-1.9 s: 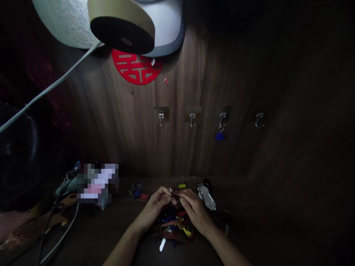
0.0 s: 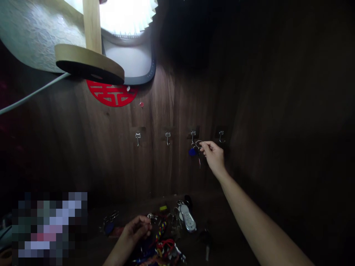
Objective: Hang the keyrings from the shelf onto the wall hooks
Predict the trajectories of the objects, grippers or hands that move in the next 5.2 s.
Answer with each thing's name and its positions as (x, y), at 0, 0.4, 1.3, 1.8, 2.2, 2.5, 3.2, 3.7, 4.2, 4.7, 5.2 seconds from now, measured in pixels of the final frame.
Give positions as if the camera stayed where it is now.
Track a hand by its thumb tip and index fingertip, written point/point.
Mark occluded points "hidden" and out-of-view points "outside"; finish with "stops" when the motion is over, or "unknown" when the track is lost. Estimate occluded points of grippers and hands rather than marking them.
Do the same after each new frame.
keyring with red square tag: (199, 156) (194, 159) (190, 164) stops
keyring with round blue fob: (109, 225) (109, 225) (109, 225) (109, 225) (109, 225) (115, 226) (131, 227) (144, 227) (150, 231) (155, 229) (157, 227)
left hand: (150, 224)/(151, 224) (150, 224)/(151, 224) (151, 226)/(150, 227) (150, 228)/(150, 229) (143, 229)/(148, 229) (109, 217)/(113, 213) unknown
right hand: (202, 142)/(200, 146) (196, 142)/(195, 147) (189, 178)/(188, 177) (172, 217)/(166, 218) (167, 228)/(159, 230) (167, 228)/(159, 230) (167, 228)/(159, 230) (167, 224)/(159, 224) (160, 230)/(154, 222) (163, 227)/(159, 228) (161, 226)/(158, 229)

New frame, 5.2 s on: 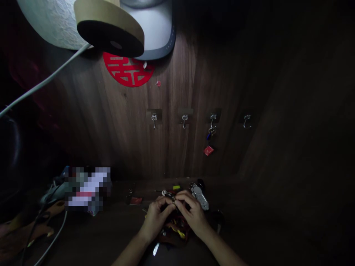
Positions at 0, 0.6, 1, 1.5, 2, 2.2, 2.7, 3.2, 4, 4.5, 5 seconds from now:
keyring with round blue fob: (172, 202) (201, 182) (218, 146) (212, 140) (213, 141) (212, 142) stops
keyring with reddish-brown tag: (135, 199) (135, 199) (135, 199) (135, 199) (135, 199) (135, 199) (135, 199) (135, 199) (130, 197) (145, 201) (167, 201)
left hand: (175, 204)/(175, 209) (160, 193)/(162, 192) (158, 191)/(159, 192) (158, 192)/(160, 193) (158, 192)/(160, 193) (158, 193)/(160, 194) (157, 193)/(160, 194) (156, 194)/(160, 194) (133, 194)/(132, 193) (142, 191)/(141, 194) (163, 194)/(158, 197)
right hand: (177, 201)/(174, 203) (203, 171)/(202, 172) (219, 134)/(218, 136) (215, 127)/(216, 129) (213, 129)/(217, 132) (212, 134)/(217, 135) (206, 160)/(209, 158) (183, 200)/(176, 201) (182, 204)/(175, 205) (183, 204)/(176, 205) (176, 203)/(173, 200)

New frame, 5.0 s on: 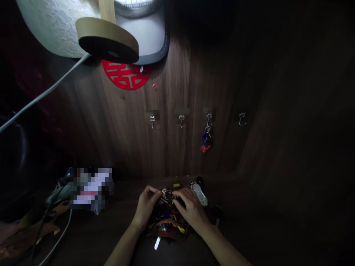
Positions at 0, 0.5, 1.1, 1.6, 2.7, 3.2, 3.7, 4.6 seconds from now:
keyring with reddish-brown tag: (166, 197) (168, 202) (174, 197) (197, 186) (219, 147) (211, 140) (210, 147) (210, 147)
left hand: (163, 191)/(158, 194) (169, 195)/(163, 198) (171, 199)/(172, 194) (167, 198)/(169, 200) (162, 191)/(163, 194) (160, 190)/(161, 192) (161, 191)/(160, 189) (165, 203)/(164, 205)
right hand: (175, 199)/(172, 196) (173, 203)/(167, 202) (180, 192)/(177, 191) (201, 175)/(201, 177) (216, 127)/(214, 129) (213, 141)/(212, 142) (216, 168)/(213, 166) (213, 181)/(208, 180)

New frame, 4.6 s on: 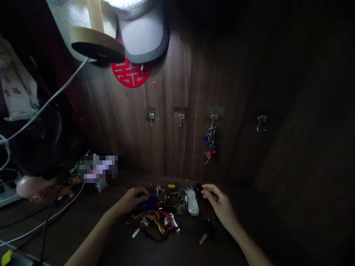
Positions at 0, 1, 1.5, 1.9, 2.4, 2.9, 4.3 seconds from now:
keys with blue fobs: (150, 202) (172, 186) (177, 194) (179, 189) (198, 180) (212, 156) (211, 143)
left hand: (149, 198)/(149, 199) (169, 182)/(172, 180) (175, 188)/(179, 188) (172, 184)/(174, 183) (162, 177)/(163, 177) (159, 175)/(159, 176) (157, 174)/(157, 175)
right hand: (205, 190)/(202, 188) (203, 189)/(199, 189) (181, 186)/(178, 187) (183, 180)/(183, 186) (204, 168)/(203, 174) (218, 144)/(218, 149) (214, 151)/(212, 150)

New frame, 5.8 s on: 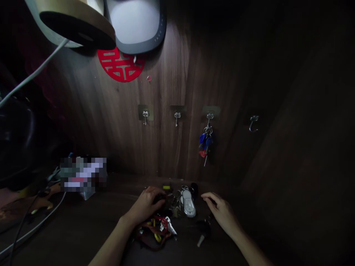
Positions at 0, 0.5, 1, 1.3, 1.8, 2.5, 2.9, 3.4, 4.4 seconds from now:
small dark keyring: hidden hidden hidden hidden (177, 196) (178, 200) (234, 166) (255, 138) (253, 134)
keys on multicolored braided cord: (157, 200) (141, 195) (142, 194) stops
left hand: (162, 201)/(166, 195) (160, 197)/(168, 193) (161, 186)/(163, 184) (162, 186)/(161, 186) (174, 195)/(172, 195) (177, 200)/(174, 201) (175, 195)/(175, 196) (177, 201)/(178, 204) (161, 194)/(169, 184)
right hand: (205, 197)/(201, 199) (205, 197)/(200, 199) (206, 196)/(201, 198) (202, 196)/(197, 197) (186, 203)/(181, 202) (182, 204)/(180, 208) (239, 159)/(239, 163) (258, 129)/(261, 133) (214, 175)/(213, 175)

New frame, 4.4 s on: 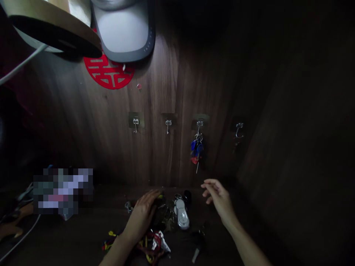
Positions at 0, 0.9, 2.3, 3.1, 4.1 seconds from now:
keyring with yellow tag: (160, 197) (158, 199) (191, 194) (245, 162) (236, 146)
left hand: (153, 206)/(161, 194) (155, 200)/(158, 198) (159, 203)/(161, 203) (162, 206)/(163, 207) (163, 206)/(164, 209)
right hand: (205, 182)/(205, 182) (191, 194)/(188, 196) (199, 189)/(199, 192) (248, 152)/(249, 155) (242, 145)/(241, 145)

